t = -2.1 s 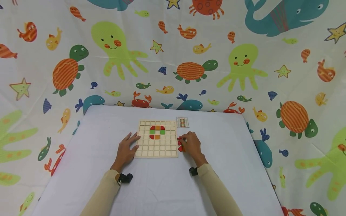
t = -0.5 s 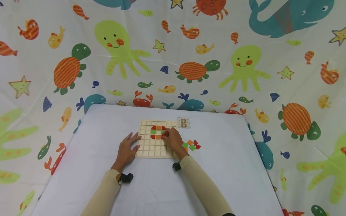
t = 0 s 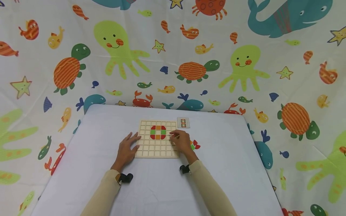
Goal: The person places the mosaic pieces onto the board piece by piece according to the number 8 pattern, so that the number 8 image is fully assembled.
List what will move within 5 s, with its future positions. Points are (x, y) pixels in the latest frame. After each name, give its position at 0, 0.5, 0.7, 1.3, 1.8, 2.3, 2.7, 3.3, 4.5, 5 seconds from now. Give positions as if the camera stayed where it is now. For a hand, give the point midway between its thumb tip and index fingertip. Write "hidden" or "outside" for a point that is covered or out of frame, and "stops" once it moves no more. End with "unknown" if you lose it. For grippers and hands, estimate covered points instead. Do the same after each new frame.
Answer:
red quarter-circle tile: (181, 142) (181, 142) (181, 142) (180, 142) (170, 139) (158, 142) (152, 142) stops
right hand: (167, 136) (182, 137) (180, 140) (176, 142) (167, 139) (153, 140) (149, 141) (150, 144) (187, 142) (186, 142)

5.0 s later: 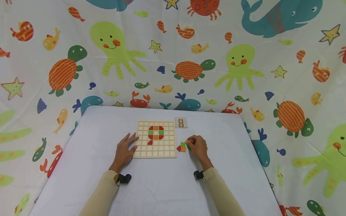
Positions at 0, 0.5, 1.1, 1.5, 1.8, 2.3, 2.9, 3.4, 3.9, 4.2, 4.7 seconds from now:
orange square tile: (187, 142) (188, 142) (175, 139) (162, 140) (156, 142) stops
red quarter-circle tile: (193, 141) (193, 141) (193, 141) (193, 141) (193, 141) (193, 141) (193, 141) (193, 141) (193, 140) (193, 140) (181, 139)
right hand: (184, 142) (184, 143) (172, 139) (160, 140) (155, 141) (153, 142) (169, 143) (188, 142) (191, 142) (191, 140) (180, 138)

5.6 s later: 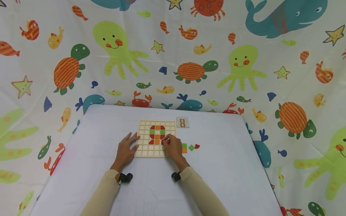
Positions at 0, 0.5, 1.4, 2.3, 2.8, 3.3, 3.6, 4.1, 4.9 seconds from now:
green square tile: (184, 146) (184, 146) (184, 146) (184, 145) (179, 143) (159, 147) (152, 148) stops
right hand: (160, 141) (159, 142) (179, 142) (182, 145) (177, 143) (157, 147) (150, 147) (148, 146) (154, 147)

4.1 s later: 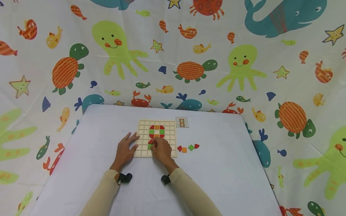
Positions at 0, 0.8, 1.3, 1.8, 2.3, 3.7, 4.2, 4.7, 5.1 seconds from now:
green square tile: (191, 147) (191, 147) (191, 147) (191, 147) (191, 147) (161, 147) stops
right hand: (147, 146) (153, 146) (176, 146) (187, 148) (188, 148) (159, 146) (159, 146) (172, 145) (180, 146)

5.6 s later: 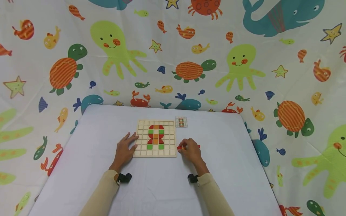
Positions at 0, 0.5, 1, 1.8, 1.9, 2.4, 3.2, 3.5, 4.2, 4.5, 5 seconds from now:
red quarter-circle tile: (179, 148) (174, 147) (159, 151) (149, 152) stops
orange square tile: (184, 151) (184, 151) (184, 151) (184, 151) (184, 151) (184, 151) (184, 151) (184, 152) (172, 149) (160, 152) (155, 152)
right hand: (176, 149) (171, 146) (156, 150) (146, 151) (146, 152) (151, 151) (180, 150) (181, 152) (170, 149) (158, 152) (152, 151)

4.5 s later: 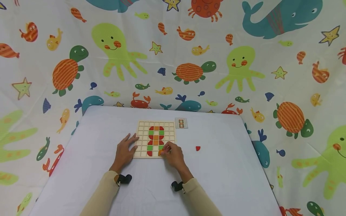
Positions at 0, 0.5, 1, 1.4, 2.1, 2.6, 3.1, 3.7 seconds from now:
red quarter-circle tile: (198, 148) (198, 148) (198, 148) (198, 148) (198, 148) (196, 147) (189, 148) (168, 153)
right hand: (159, 152) (153, 152) (152, 154) (165, 151) (195, 147) (194, 148) (187, 148) (166, 152)

